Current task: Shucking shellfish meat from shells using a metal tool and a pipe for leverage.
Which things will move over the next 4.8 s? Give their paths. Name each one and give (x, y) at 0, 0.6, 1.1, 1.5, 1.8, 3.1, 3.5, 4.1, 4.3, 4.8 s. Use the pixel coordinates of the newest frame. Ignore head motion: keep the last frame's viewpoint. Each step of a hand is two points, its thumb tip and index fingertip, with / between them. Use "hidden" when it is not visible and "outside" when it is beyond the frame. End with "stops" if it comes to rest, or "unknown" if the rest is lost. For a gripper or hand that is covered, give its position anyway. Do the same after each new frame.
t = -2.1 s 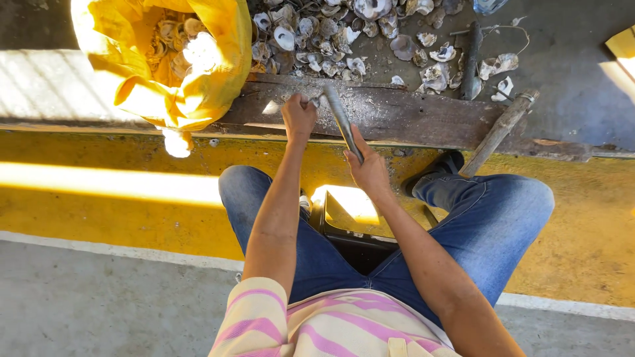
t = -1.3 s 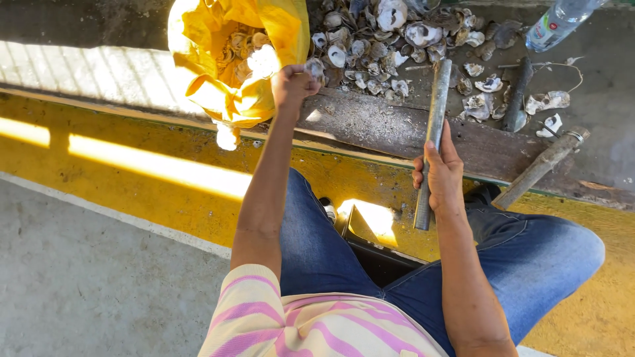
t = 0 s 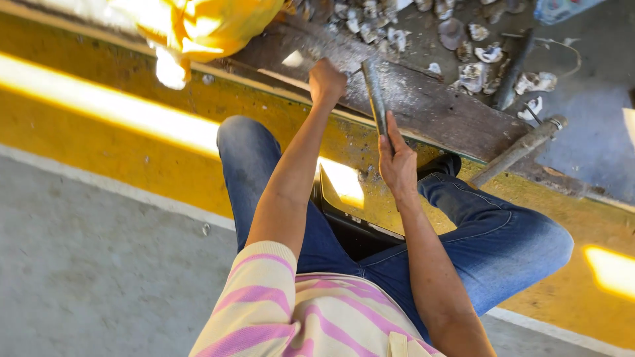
metal pipe with a spike: (381, 121) (378, 123) (378, 130) (388, 116) (420, 95) (471, 81) (466, 78) (465, 90) (467, 91) (384, 136)
small grey oyster shell: (343, 75) (351, 75) (349, 70) (354, 50) (342, 23) hidden hidden hidden hidden hidden
large white oyster shell: hidden hidden hidden hidden hidden hidden hidden (438, 22) (439, 7) (349, 84)
left hand: (338, 77)/(337, 77) (342, 76)/(340, 68) (347, 73)/(348, 68) (352, 52)/(358, 47) (333, 20)/(343, 14) unknown
right hand: (381, 137)/(391, 113) (378, 133)/(389, 109) (374, 137)/(387, 113) (383, 139)/(398, 112) (412, 133)/(430, 104) (467, 86)/(481, 76) (462, 86)/(475, 77) (461, 95)/(478, 84) (455, 99)/(481, 84) (377, 150)/(397, 119)

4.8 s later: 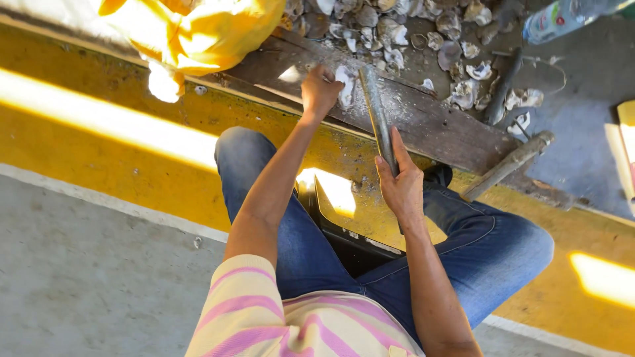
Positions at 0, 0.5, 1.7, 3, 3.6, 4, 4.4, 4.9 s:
metal pipe with a spike: (384, 144) (380, 149) (367, 135) (381, 164) (380, 142) (402, 139) (378, 156) (384, 145)
large white oyster shell: (344, 84) (337, 80) (343, 85) (356, 103) (350, 94) (352, 91) (359, 96) (351, 91)
left hand: (338, 86)/(331, 80) (321, 89)/(312, 72) (331, 87)/(328, 88) (349, 128)/(348, 117) (338, 95)/(329, 94) (340, 93)/(331, 91) (356, 105)/(353, 106) (344, 96)/(341, 93)
right hand: (377, 158)/(397, 127) (377, 159)/(392, 133) (367, 151)/(377, 126) (374, 169)/(392, 147) (378, 159)/(395, 135) (393, 162)/(413, 143) (370, 162)/(389, 137) (379, 152)/(393, 128)

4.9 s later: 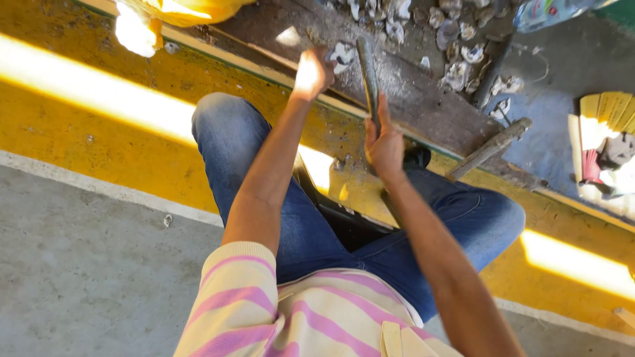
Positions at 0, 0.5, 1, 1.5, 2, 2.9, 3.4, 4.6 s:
metal pipe with a spike: (374, 111) (359, 116) (372, 109) (370, 115) (373, 114) (407, 130) (434, 126) (459, 136)
large white oyster shell: (342, 57) (332, 63) (339, 57) (340, 65) (349, 57) (395, 36) (408, 37) (366, 29)
left hand: (334, 61)/(332, 58) (321, 63)/(312, 55) (327, 59)/(323, 54) (330, 67)/(320, 62) (336, 63)/(337, 50) (389, 65)/(389, 50) (394, 43)/(395, 42) (349, 30)/(348, 37)
right hand: (369, 118)/(384, 93) (356, 131)/(368, 104) (369, 123)/(385, 96) (367, 128)/(382, 102) (368, 125)/(384, 102) (400, 135)/(422, 105) (420, 145)/(452, 120) (445, 143)/(470, 118)

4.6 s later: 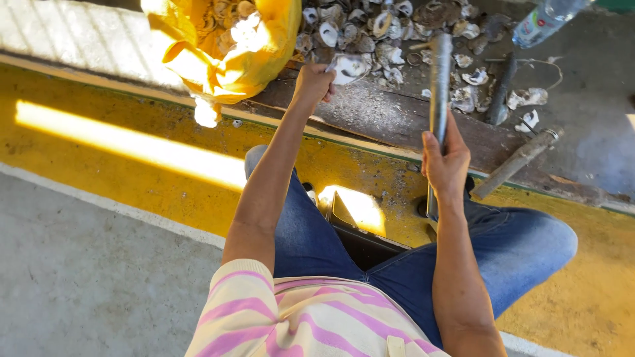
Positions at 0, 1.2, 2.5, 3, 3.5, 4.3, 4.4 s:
metal pipe with a spike: (438, 127) (514, 71) (367, 131) (347, 130) (341, 129) (354, 131) (357, 126)
small brownish oyster shell: hidden (437, 7) (329, 103) (328, 96) (328, 97) (336, 92) (334, 90)
left hand: (335, 72)/(336, 77) (428, 31)/(444, 11) (325, 100)/(326, 96) (323, 98)/(317, 98) (320, 98)/(317, 95) (326, 93)/(329, 92) (328, 90)/(330, 90)
right hand: (426, 135)/(444, 110) (486, 79)/(509, 72) (361, 137)/(376, 114) (347, 141)/(354, 117) (342, 139)/(347, 115) (350, 143)/(361, 119) (356, 143)/(364, 118)

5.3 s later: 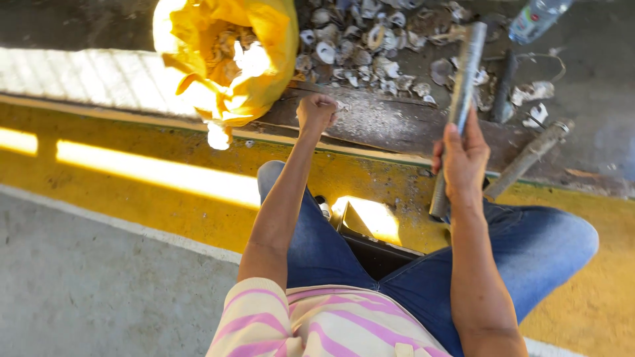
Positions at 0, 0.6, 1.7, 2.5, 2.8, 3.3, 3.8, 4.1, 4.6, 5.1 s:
metal pipe with a spike: (456, 123) (465, 114) (479, 76) (382, 132) (379, 136) (371, 145) (365, 145) (365, 146) (366, 147) (366, 140)
small dark oyster shell: hidden hidden (376, 77) (331, 105) (335, 111) (340, 114) stops
left hand: (331, 103)/(332, 102) (292, 70)/(294, 73) (374, 76)/(373, 72) (329, 109)/(332, 98) (326, 127)/(324, 104) (337, 119)/(337, 124) stops
right hand: (450, 126)/(467, 100) (454, 118)/(473, 89) (455, 100)/(492, 70) (375, 145)/(389, 117) (373, 147)/(385, 120) (371, 152)/(375, 130) (365, 154)/(371, 131) (365, 153)/(370, 132) (367, 157)/(370, 134) (368, 151)/(373, 127)

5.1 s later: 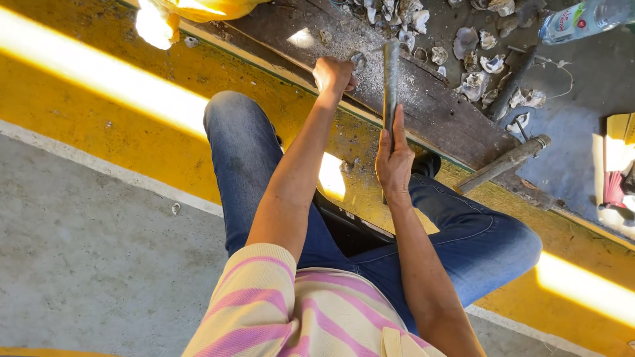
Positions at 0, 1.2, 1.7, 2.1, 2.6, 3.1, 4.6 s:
metal pipe with a spike: (389, 117) (375, 127) (388, 114) (375, 133) (382, 129) (381, 138) (461, 155)
small dark oyster shell: (357, 61) (358, 55) (360, 58) (361, 61) (364, 61) (366, 64) (391, 79)
left hand: (350, 64)/(350, 70) (354, 61)/(350, 65) (350, 53)/(347, 44) (355, 62)/(353, 67) (355, 64)/(352, 65) (363, 72)/(358, 73) (389, 77)/(383, 77)
right hand: (385, 130)/(403, 106) (371, 126)/(390, 106) (385, 135)/(399, 106) (368, 134)/(390, 113) (374, 133)/(399, 110) (373, 135)/(399, 114) (458, 157)/(482, 136)

